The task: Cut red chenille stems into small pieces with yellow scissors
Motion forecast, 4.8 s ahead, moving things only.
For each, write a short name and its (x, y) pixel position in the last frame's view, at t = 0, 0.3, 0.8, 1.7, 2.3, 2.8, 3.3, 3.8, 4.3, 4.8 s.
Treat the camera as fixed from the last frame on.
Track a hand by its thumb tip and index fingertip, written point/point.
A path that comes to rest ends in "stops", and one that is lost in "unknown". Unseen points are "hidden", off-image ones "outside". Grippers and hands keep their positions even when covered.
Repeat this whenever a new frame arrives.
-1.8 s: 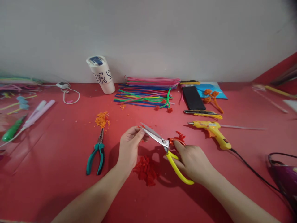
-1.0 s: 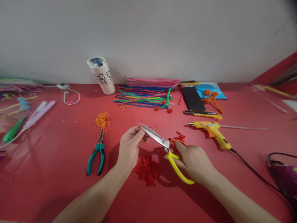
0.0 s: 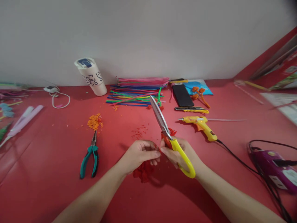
yellow-handled scissors: (170, 136) (168, 136) (166, 138) (156, 142) (156, 142) (156, 142) (159, 140) (171, 132) (169, 137) (157, 142)
small red chenille piece: (159, 150) (162, 146) (150, 137) (133, 127) (132, 127) (131, 127) (143, 130) (159, 147) (156, 145) (134, 127)
left hand: (162, 154)/(159, 155) (153, 147)/(154, 143) (151, 140)/(149, 139) (136, 130)/(136, 130) (135, 129)/(136, 129) (135, 129)/(136, 129) (144, 133)/(145, 134) (160, 150)/(159, 153) (155, 144)/(153, 143) (138, 130)/(137, 130)

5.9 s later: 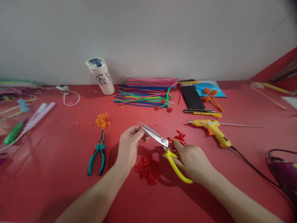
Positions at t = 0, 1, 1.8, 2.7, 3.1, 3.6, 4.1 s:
yellow-handled scissors: (166, 144) (185, 135) (185, 126) (179, 129) (177, 137) (172, 141) (169, 142)
small red chenille piece: (142, 128) (169, 151) hidden hidden hidden hidden hidden
small red chenille piece: hidden hidden hidden hidden (164, 153) (166, 150) (154, 134)
left hand: (145, 130)/(145, 131) (168, 153)/(167, 156) (151, 136)/(150, 141) (159, 161)/(164, 162) (164, 155)/(164, 147) (169, 154)/(167, 153) (154, 137)/(154, 137)
right hand: (167, 152)/(176, 153) (172, 146)/(169, 147) (187, 135)/(193, 139) (180, 139)/(187, 141) (173, 148)/(177, 149) (169, 152)/(174, 153) (166, 152)/(176, 150)

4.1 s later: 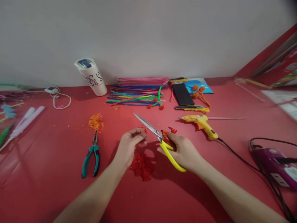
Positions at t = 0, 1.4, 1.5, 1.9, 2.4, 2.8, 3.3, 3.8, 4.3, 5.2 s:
yellow-handled scissors: (160, 138) (157, 141) (157, 141) (158, 138) (169, 133) (164, 137) (157, 139) (158, 139) (158, 140) (167, 134)
small red chenille piece: (145, 131) (132, 125) (132, 125) (135, 125) (158, 146) (156, 144) (134, 126) (133, 126) (132, 126) (154, 141)
left hand: (146, 134)/(146, 134) (135, 127)/(136, 127) (135, 127)/(136, 127) (136, 128)/(137, 128) (158, 148)/(160, 150) (157, 146)/(157, 146) (137, 129)/(137, 127) (135, 128)/(136, 129) (135, 128)/(136, 129) (156, 144)/(155, 146)
right hand: (158, 148)/(167, 146) (157, 150)/(165, 147) (157, 150)/(166, 148) (159, 147)/(168, 148) (159, 144)/(160, 143) (159, 147)/(165, 148) (158, 148)/(167, 146) (159, 148)/(166, 144) (159, 149)/(167, 146) (159, 142)/(165, 147)

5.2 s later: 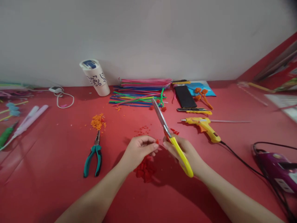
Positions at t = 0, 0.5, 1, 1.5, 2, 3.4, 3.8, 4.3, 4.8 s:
yellow-handled scissors: (170, 136) (174, 133) (170, 137) (170, 139) (160, 140) (162, 140) (167, 139) (174, 137) (169, 139)
small red chenille piece: (157, 142) (159, 144) (162, 147) (153, 137) (137, 127) (136, 125) (152, 136) (163, 151) (163, 150)
left hand: (159, 145)/(158, 147) (160, 148)/(160, 150) (162, 150)/(161, 149) (154, 141)/(154, 141) (139, 129)/(140, 129) (139, 128)/(140, 128) (153, 139)/(153, 140) (165, 157)/(164, 158) (164, 153)/(163, 154)
right hand: (163, 144)/(168, 149) (164, 143)/(163, 142) (164, 149)/(168, 150) (163, 147)/(168, 148) (162, 149)/(169, 146) (164, 148)/(172, 147) (162, 146)/(168, 149) (162, 150)/(165, 152) (165, 149)/(169, 152)

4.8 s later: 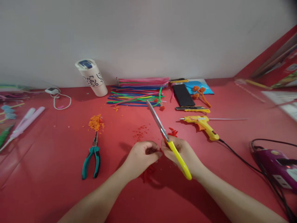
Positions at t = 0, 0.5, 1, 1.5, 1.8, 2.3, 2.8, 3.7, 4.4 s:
yellow-handled scissors: (167, 138) (160, 141) (160, 141) (160, 141) (162, 140) (167, 139) (176, 128) (169, 129) (164, 139)
small red chenille piece: (161, 149) (136, 127) (134, 127) (134, 126) (137, 127) (158, 149) hidden hidden hidden
left hand: (162, 153)/(161, 153) (139, 130)/(138, 131) (137, 129)/(136, 130) (137, 129)/(136, 130) (138, 130)/(137, 129) (156, 153)/(159, 155) (156, 148)/(155, 152) (159, 156)/(160, 159) (159, 151)/(160, 151)
right hand: (163, 149)/(167, 151) (161, 150)/(167, 147) (161, 151)/(168, 147) (160, 150)/(168, 147) (161, 148)/(170, 149) (160, 150)/(163, 151) (168, 137)/(170, 141) (169, 138)/(174, 140) (164, 151)/(165, 150)

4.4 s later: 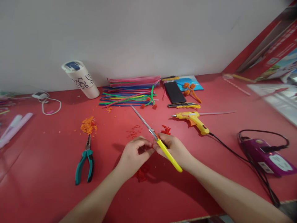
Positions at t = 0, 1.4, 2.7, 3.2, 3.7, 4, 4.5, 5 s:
yellow-handled scissors: (156, 137) (150, 140) (150, 139) (160, 132) (157, 134) (153, 138) (150, 139) (151, 140)
small red chenille piece: (152, 146) (124, 127) (124, 126) (146, 140) (151, 145) (135, 130) (124, 128) (123, 127)
left hand: (152, 149)/(153, 149) (127, 130)/(127, 130) (125, 128)/(126, 128) (146, 142)/(147, 144) (154, 149)/(154, 149) (136, 134)/(134, 132) (126, 129)/(126, 128) (125, 130)/(125, 129)
right hand: (157, 149)/(157, 148) (150, 149)/(158, 144) (152, 148)/(161, 146) (152, 142)/(153, 142) (151, 145)/(156, 147) (152, 147)/(161, 146) (152, 149)/(160, 145) (152, 149)/(160, 145)

